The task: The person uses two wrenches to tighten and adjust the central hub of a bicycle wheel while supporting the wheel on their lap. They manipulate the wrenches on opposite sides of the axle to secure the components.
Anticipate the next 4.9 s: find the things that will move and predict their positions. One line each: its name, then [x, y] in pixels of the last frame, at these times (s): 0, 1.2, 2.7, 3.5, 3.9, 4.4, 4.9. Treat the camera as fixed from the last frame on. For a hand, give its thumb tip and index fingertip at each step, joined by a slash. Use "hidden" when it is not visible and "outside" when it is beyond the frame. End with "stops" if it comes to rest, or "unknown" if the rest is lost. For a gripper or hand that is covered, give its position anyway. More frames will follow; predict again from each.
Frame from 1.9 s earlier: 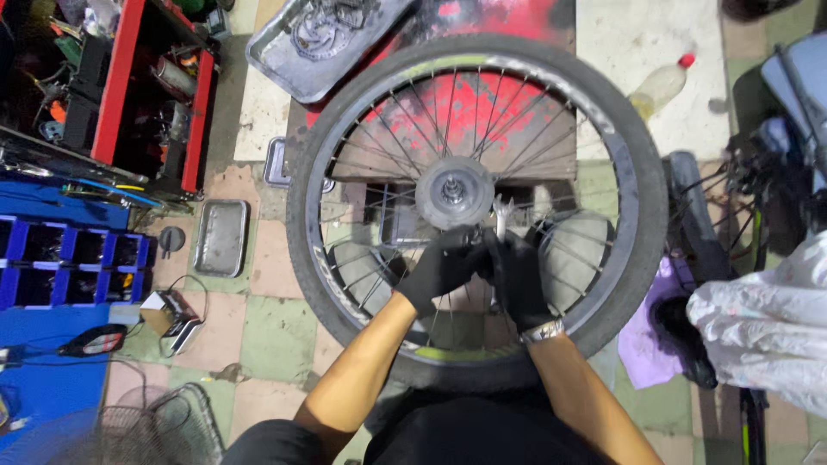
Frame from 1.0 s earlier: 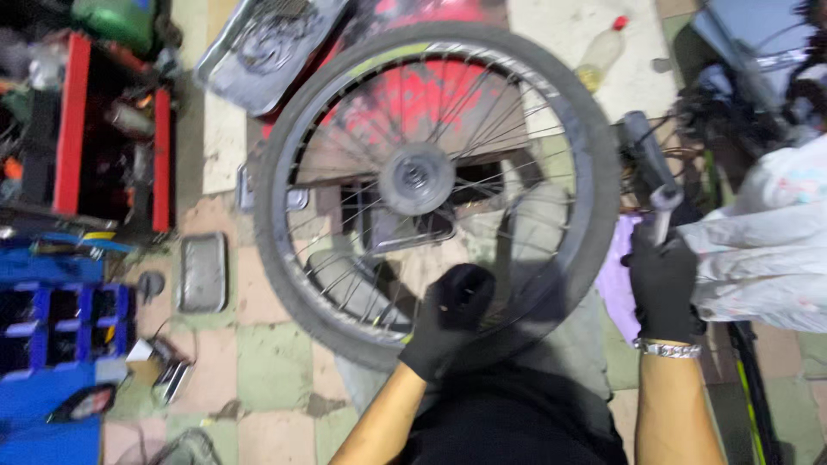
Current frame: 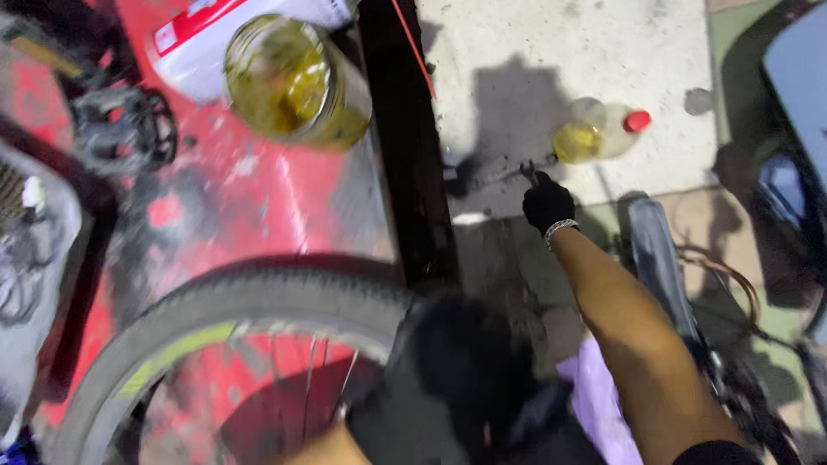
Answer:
bicycle wheel: [265, 433] [354, 426] [399, 291] [354, 418] [371, 359] stops
smaller silver combination wrench: [543, 196] [660, 352] [660, 376] [441, 406] [406, 346] [397, 356] [414, 340]
larger silver combination wrench: [507, 173] [662, 305] [655, 345] [438, 367] [396, 326] [386, 335] [407, 324]
left hand: [525, 331]/[494, 325] [484, 269]/[469, 239] outside outside/[286, 438] [353, 378]/[330, 366] [353, 386]/[354, 363] [345, 378]/[328, 364]
right hand: [527, 191]/[529, 181] [635, 315]/[641, 309] [611, 369]/[630, 366] [417, 393]/[401, 377] [369, 352]/[363, 340] [361, 365]/[356, 350] [373, 345]/[371, 309]

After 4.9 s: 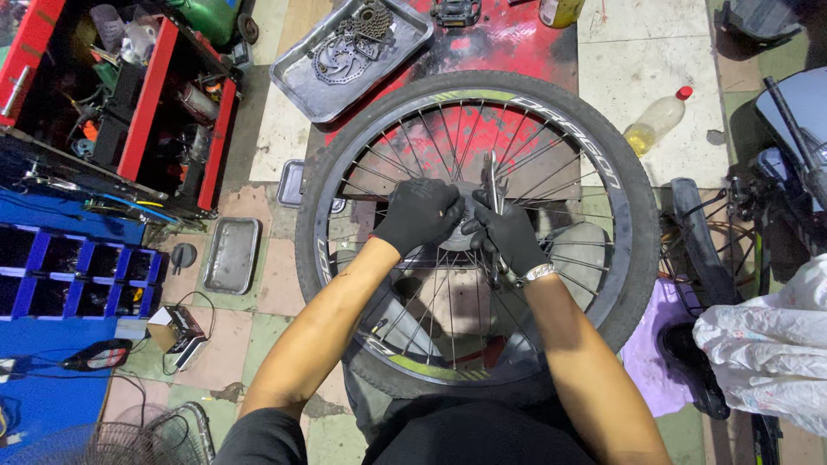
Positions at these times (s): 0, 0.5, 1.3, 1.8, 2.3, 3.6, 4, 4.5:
smaller silver combination wrench: [498, 220] [499, 219] [501, 216] [525, 249] [512, 270] [513, 212] [507, 223] [500, 233]
larger silver combination wrench: [492, 214] [493, 214] [496, 212] [510, 250] [420, 284] [426, 286] [429, 288] [429, 270]
left hand: [462, 205]/[447, 203] [461, 205]/[448, 203] [460, 209]/[449, 212] [452, 231]/[446, 219] [416, 262]/[431, 265] [430, 265]/[443, 277] [433, 267]/[448, 279] [443, 266]/[460, 259]
right hand: [475, 207]/[473, 198] [477, 208]/[472, 197] [480, 205]/[475, 197] [511, 249]/[496, 243] [509, 253]/[507, 238] [481, 214]/[482, 203] [473, 226]/[471, 210] [467, 227]/[468, 209]

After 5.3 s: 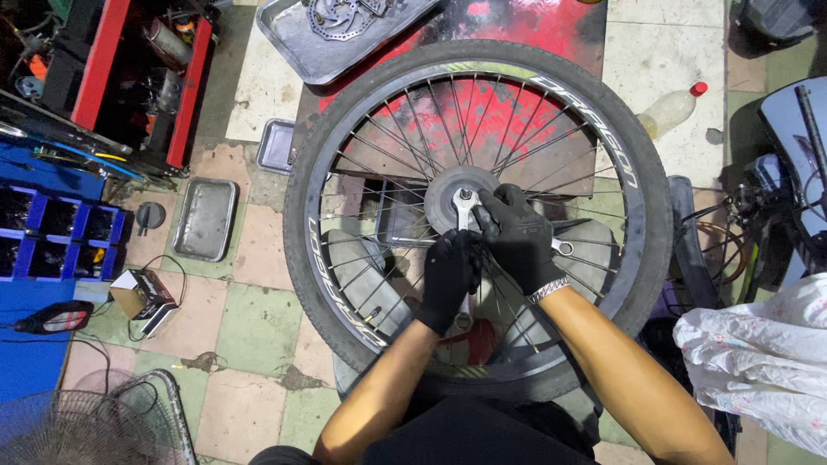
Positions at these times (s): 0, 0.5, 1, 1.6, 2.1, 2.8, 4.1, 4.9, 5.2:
smaller silver combination wrench: [514, 223] [515, 225] [505, 235] [508, 231] [498, 241] [486, 251] stops
larger silver combination wrench: [464, 258] [431, 245] [433, 250] [399, 208] [409, 245] [459, 260] [475, 260] [470, 268] [474, 267]
left hand: [462, 231]/[474, 249] [443, 232]/[448, 243] [444, 247]/[455, 236] [439, 205]/[435, 187] [430, 234]/[420, 219] [470, 234]/[459, 236] [474, 236]/[483, 247] [468, 243]/[478, 251] [463, 238]/[482, 249]

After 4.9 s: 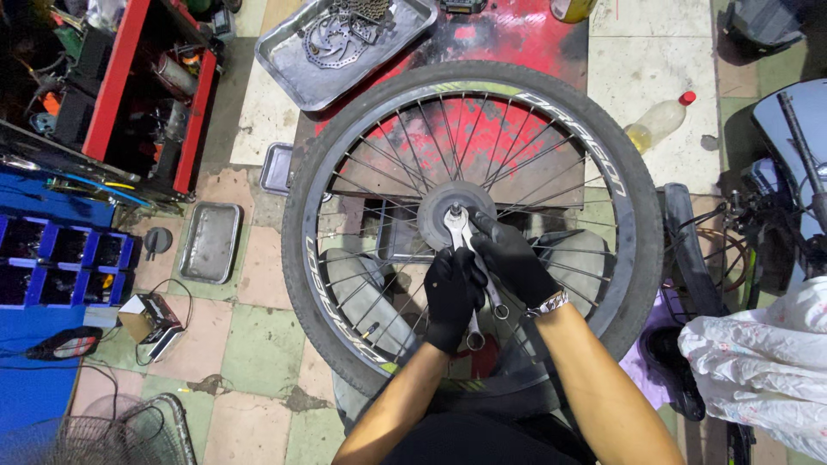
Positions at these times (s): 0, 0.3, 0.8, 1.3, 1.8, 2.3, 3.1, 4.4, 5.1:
smaller silver combination wrench: [479, 262] [479, 261] [482, 262] [483, 259] [522, 238] [486, 277] [443, 265] [458, 265] [459, 266]
larger silver combination wrench: [465, 278] [469, 277] [475, 272] [455, 274] [418, 287] [425, 294] [409, 322] [425, 265] [423, 263]
left hand: [462, 254]/[472, 261] [456, 249]/[475, 259] [472, 248]/[485, 253] [471, 265]/[467, 247] [437, 270]/[437, 252] [438, 276]/[440, 277] [433, 311]/[432, 323] [440, 263]/[441, 257] [445, 252]/[443, 257]
right hand: [474, 238]/[467, 213] [473, 239]/[462, 216] [474, 239]/[464, 214] [469, 232]/[470, 212] [492, 246]/[490, 233] [472, 254]/[462, 252] [451, 261]/[433, 263] [457, 259]/[445, 272] [456, 261]/[445, 275]

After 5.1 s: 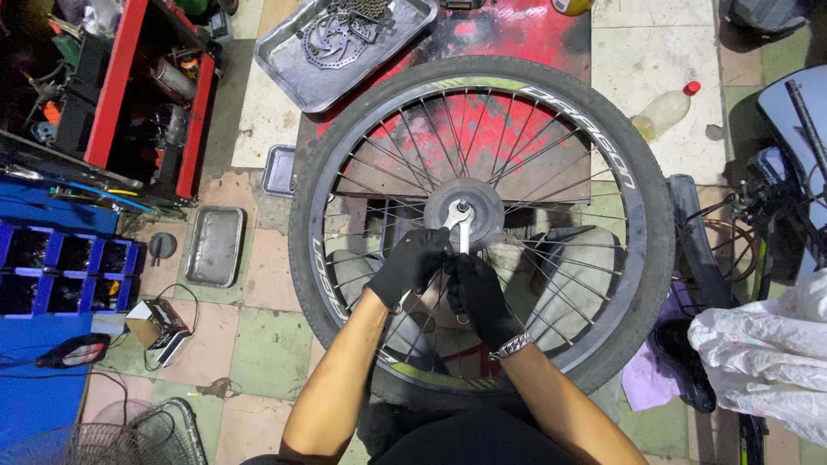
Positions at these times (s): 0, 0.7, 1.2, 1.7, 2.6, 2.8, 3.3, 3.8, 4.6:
smaller silver combination wrench: [464, 262] [464, 264] [483, 266] [496, 257] [527, 226] [526, 225] [526, 226] [497, 261] [481, 258]
larger silver combination wrench: [428, 260] [425, 259] [427, 246] [483, 282] [520, 222] [521, 222] [520, 224] [488, 292] [418, 264]
left hand: [450, 248]/[448, 253] [450, 232]/[454, 255] [441, 254]/[448, 246] [473, 257]/[471, 244] [464, 192]/[461, 180] [464, 193]/[461, 180] [465, 194]/[462, 180] [478, 283]/[481, 272] [432, 239]/[435, 235]
right hand: [460, 257]/[450, 272] [461, 254]/[451, 271] [475, 257]/[473, 273] [493, 275]/[480, 272] [506, 230]/[523, 237] [507, 229]/[522, 236] [508, 227]/[523, 238] [490, 277]/[485, 275] [477, 235]/[460, 266]

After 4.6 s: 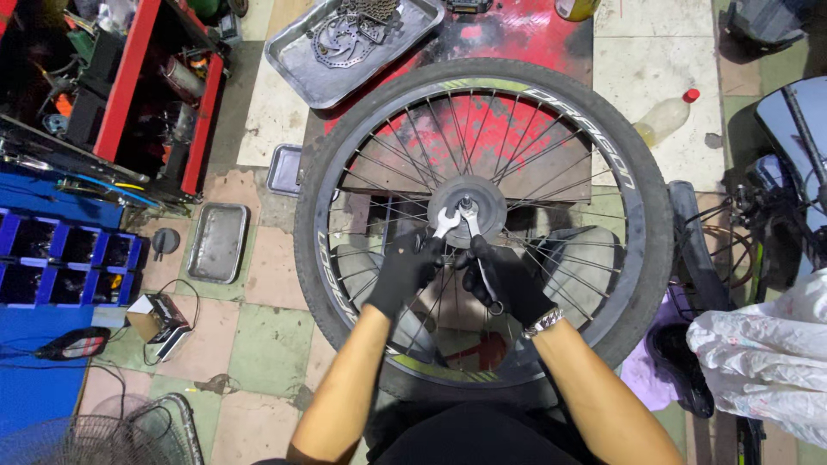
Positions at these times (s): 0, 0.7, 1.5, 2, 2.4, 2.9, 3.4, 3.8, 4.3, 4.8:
smaller silver combination wrench: [482, 260] [480, 259] [478, 254] [468, 255] [471, 256] [466, 257] [452, 254] [488, 271] [524, 250] [496, 229]
larger silver combination wrench: [420, 265] [408, 222] [416, 230] [423, 230] [410, 214] [412, 219] [423, 241] [475, 292] [495, 271] [485, 244]
left hand: [434, 241]/[437, 237] [446, 218]/[443, 222] [455, 203]/[440, 208] [453, 227]/[455, 208] [443, 219]/[436, 206] [446, 218]/[437, 208] [454, 224]/[445, 216] [466, 296]/[461, 261] [466, 202]/[466, 190] [468, 211]/[465, 194]
right hand: [478, 237]/[462, 268] [474, 238]/[460, 270] [475, 233]/[464, 260] [472, 235]/[454, 256] [471, 235]/[455, 263] [467, 237]/[450, 262] [458, 243]/[445, 245] [487, 262]/[461, 269] [504, 229]/[483, 227] [476, 219]/[459, 224]

